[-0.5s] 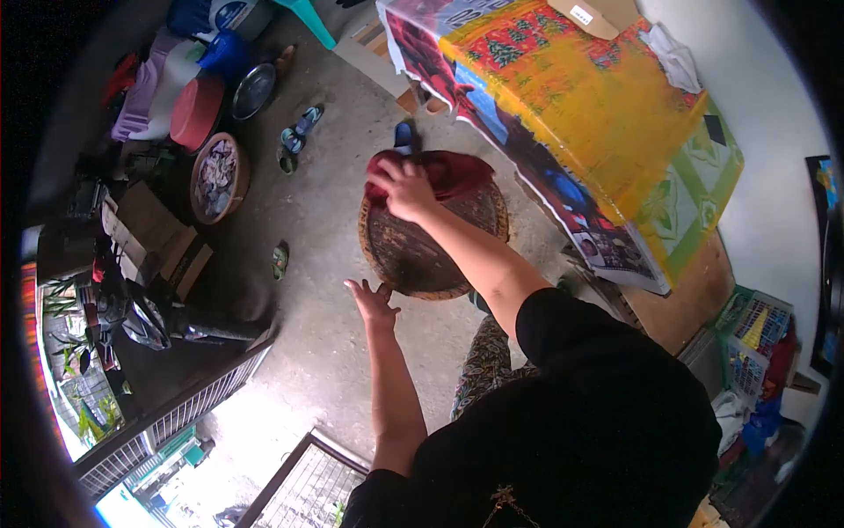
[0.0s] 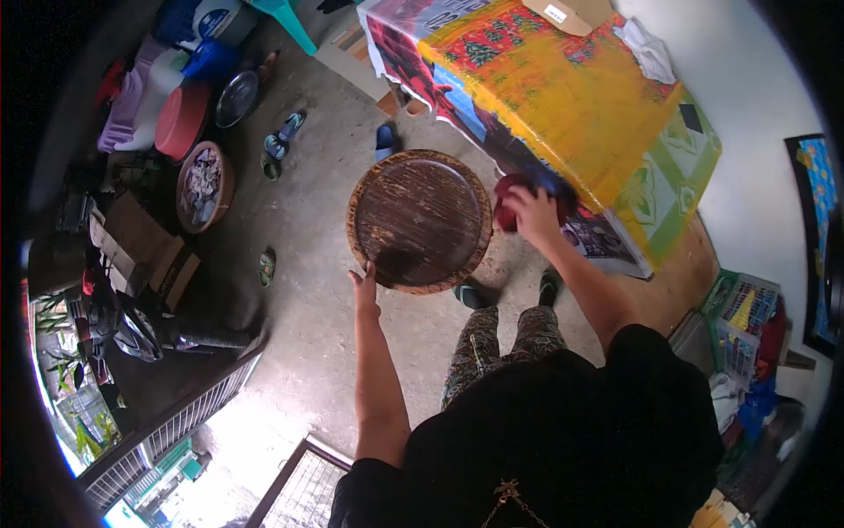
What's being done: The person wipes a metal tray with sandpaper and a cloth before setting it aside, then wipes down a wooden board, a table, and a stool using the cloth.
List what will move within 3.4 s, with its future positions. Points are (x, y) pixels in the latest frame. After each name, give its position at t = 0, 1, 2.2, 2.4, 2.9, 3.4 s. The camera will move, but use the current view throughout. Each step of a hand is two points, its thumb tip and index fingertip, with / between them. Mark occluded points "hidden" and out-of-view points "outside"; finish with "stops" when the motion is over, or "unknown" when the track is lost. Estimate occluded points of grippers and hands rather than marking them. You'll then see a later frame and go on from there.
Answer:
dark red cloth: (525, 199) (523, 245) (700, 199) stops
left hand: (370, 261)/(350, 273) (524, 287)/(514, 263) (615, 321)/(600, 294) (649, 340)/(640, 323) (670, 363)/(674, 350) (684, 370)/(683, 369)
right hand: (516, 218)/(506, 205) (534, 242)/(527, 225) (688, 297)/(691, 270) (668, 341)/(666, 322) (687, 380)/(687, 365) (693, 370)/(695, 364)

